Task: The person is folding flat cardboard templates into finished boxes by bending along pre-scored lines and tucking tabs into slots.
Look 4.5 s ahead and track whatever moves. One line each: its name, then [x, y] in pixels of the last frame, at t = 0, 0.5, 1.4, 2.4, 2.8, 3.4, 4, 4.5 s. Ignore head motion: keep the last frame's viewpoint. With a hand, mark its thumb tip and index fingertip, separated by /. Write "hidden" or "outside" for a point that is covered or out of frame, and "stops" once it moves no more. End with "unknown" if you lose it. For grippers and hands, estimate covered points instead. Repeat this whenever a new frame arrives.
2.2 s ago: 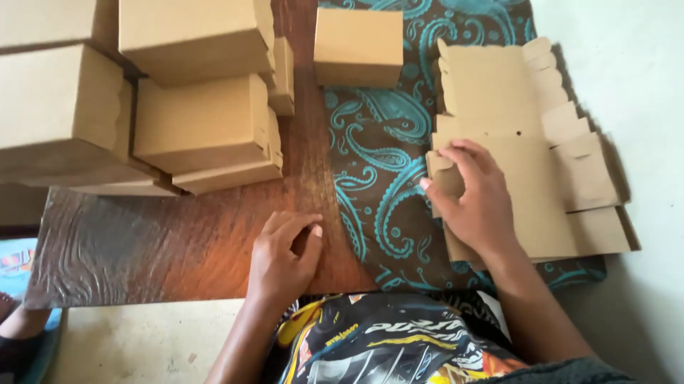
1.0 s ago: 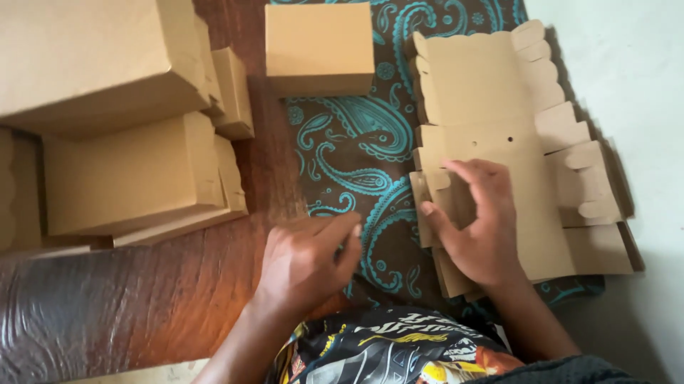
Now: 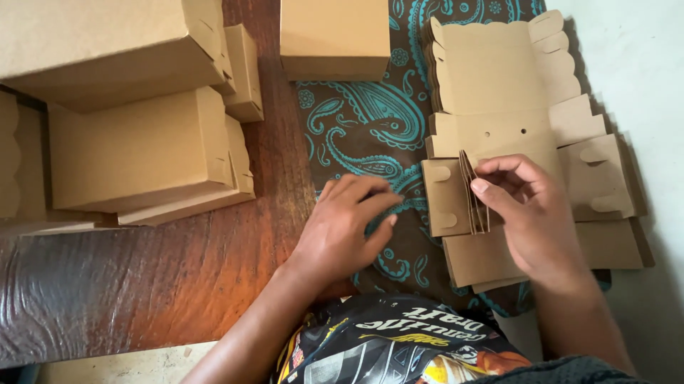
brown cardboard box template with scalloped lid: [513, 151] [514, 149] [506, 146] [507, 149] [507, 149] [410, 162] [431, 187] [401, 187]
left hand: [392, 217]/[398, 202] [447, 232]/[471, 195] [437, 214]/[443, 177] [435, 218]/[437, 189] [429, 190]/[432, 158] [354, 180]/[374, 142] [343, 232]/[369, 194] [321, 144]/[343, 88]
right hand: [476, 186]/[479, 171] [473, 191]/[468, 176] [492, 193]/[500, 191] unknown

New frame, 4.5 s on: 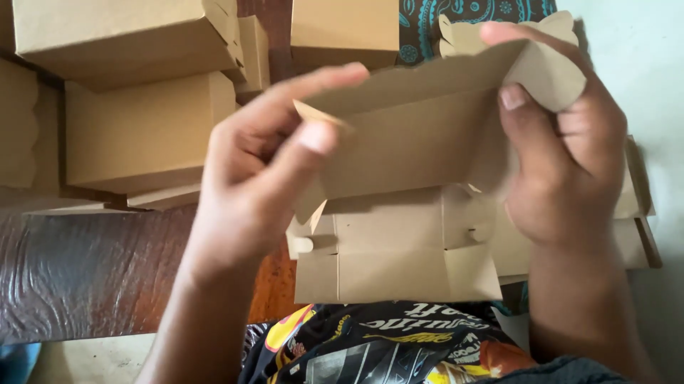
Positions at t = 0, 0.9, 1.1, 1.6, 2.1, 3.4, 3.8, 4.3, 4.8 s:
brown cardboard box template with scalloped lid: [406, 176] [440, 201] [435, 197] [444, 190] [435, 182] [480, 185] [465, 183] [441, 181] [425, 155]
left hand: [330, 126]/[353, 74] [368, 184]/[396, 193] [343, 153]/[367, 183] [369, 191]/[394, 201] [354, 181]/[370, 221] [376, 205]/[357, 224] [358, 182]/[376, 174] [359, 176]/[348, 202] [361, 179]/[359, 195]
right hand: [508, 87]/[492, 35] [583, 116]/[578, 173] [616, 177]/[536, 157] [568, 135]/[572, 171] [535, 157]/[562, 159] [619, 224]/[622, 209] [545, 202]/[577, 209] [529, 155]/[534, 178] [501, 117]/[493, 131]

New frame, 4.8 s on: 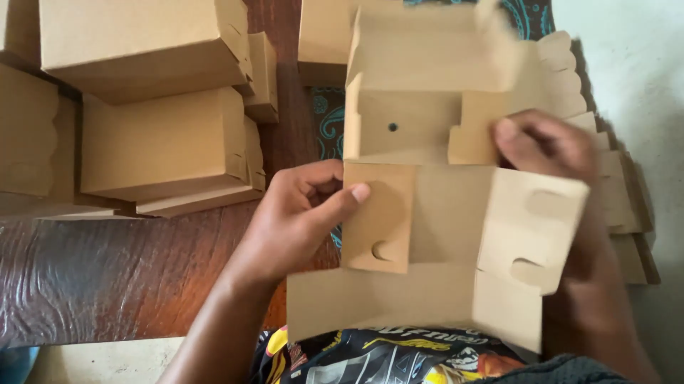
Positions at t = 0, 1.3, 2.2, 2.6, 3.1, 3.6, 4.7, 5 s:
brown cardboard box template with scalloped lid: [427, 165] [399, 159] [384, 148] [385, 145] [382, 143] [383, 145] [382, 157] [379, 157]
left hand: [365, 189]/[363, 204] [346, 175]/[334, 204] [341, 192]/[360, 200] [342, 190]/[363, 195] [333, 185]/[352, 200] [342, 191]/[343, 197] [336, 262]/[351, 255] [333, 260]/[347, 265]
right hand: [502, 130]/[494, 143] [457, 173]/[449, 188] [637, 157]/[644, 180] [662, 129]/[648, 135] [480, 202]/[446, 202] [434, 229]/[446, 171] [429, 272]/[417, 257] [428, 270]/[427, 258]

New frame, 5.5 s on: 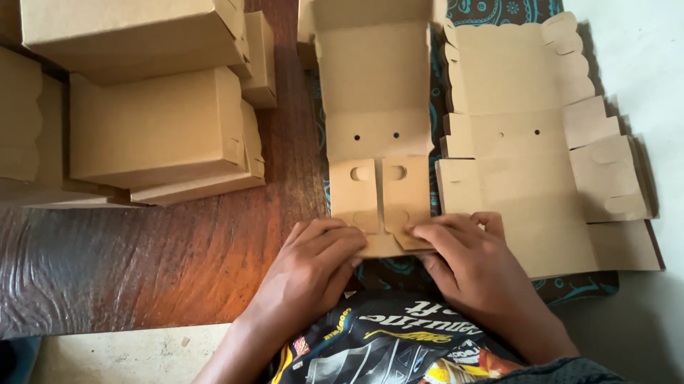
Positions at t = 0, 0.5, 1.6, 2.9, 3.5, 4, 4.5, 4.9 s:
brown cardboard box template with scalloped lid: [379, 141] [386, 148] [372, 182] [381, 176] [381, 177] [379, 180] stops
left hand: [357, 256]/[363, 241] [349, 222]/[353, 201] [340, 248]/[354, 237] [339, 196]/[328, 176] [363, 195]/[347, 173] [364, 200]/[336, 123] [377, 176]/[353, 136] [378, 176]/[353, 133]
right hand: [425, 255]/[416, 236] [405, 251]/[409, 220] [426, 243]/[427, 224] [425, 197]/[433, 172] [410, 195]/[414, 164] [391, 195]/[422, 151] [409, 138]/[410, 133] [409, 132]/[408, 114]

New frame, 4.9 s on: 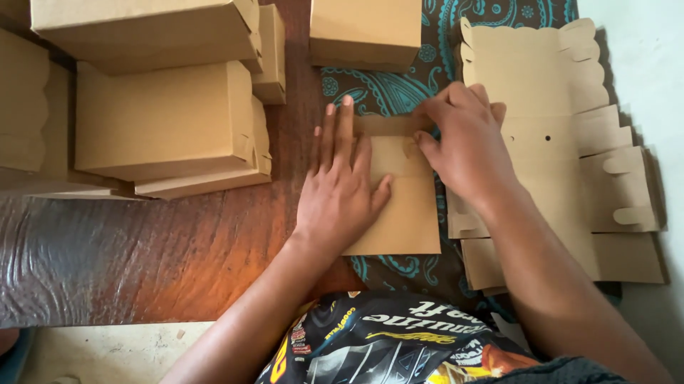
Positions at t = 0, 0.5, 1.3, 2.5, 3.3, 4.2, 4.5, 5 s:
brown cardboard box template with scalloped lid: [389, 187] [391, 194] [382, 199] [382, 201] [385, 200] [380, 226] stops
left hand: [388, 179]/[364, 135] [391, 181]/[368, 157] [403, 213]/[382, 153] [401, 213]/[387, 158] [401, 213]/[389, 157] [391, 269]/[381, 275] [379, 277]/[383, 267] [366, 229]/[376, 184]
right hand: [420, 136]/[420, 118] [424, 162]/[422, 162] [415, 160]/[417, 149] [405, 163]/[403, 142] [404, 163]/[404, 141] [423, 205]/[414, 208] [392, 242]/[404, 247] [384, 236]/[385, 229]

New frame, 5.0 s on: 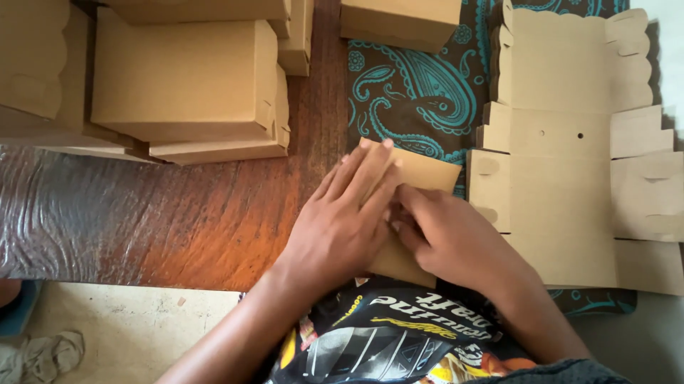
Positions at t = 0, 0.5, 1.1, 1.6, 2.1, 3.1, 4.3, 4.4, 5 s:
brown cardboard box template with scalloped lid: [401, 211] [409, 210] [418, 178] [412, 176] [412, 164] [411, 175] [437, 164] [449, 168] [443, 171]
left hand: [381, 213]/[397, 167] [442, 244]/[424, 160] [451, 163]/[473, 103] [452, 92]/[453, 102] [460, 75]/[462, 83] [472, 94]/[483, 94] [414, 94]/[439, 1] [409, 88]/outside [420, 84]/[412, 86]
right hand: [398, 222]/[399, 215] [551, 166]/[577, 142] [604, 145]/[671, 103] [462, 127]/[465, 94] [481, 107]/[476, 87] [487, 88]/[498, 83] [535, 95]/[551, 63] [549, 108]/[570, 70] [567, 147]/[551, 151]

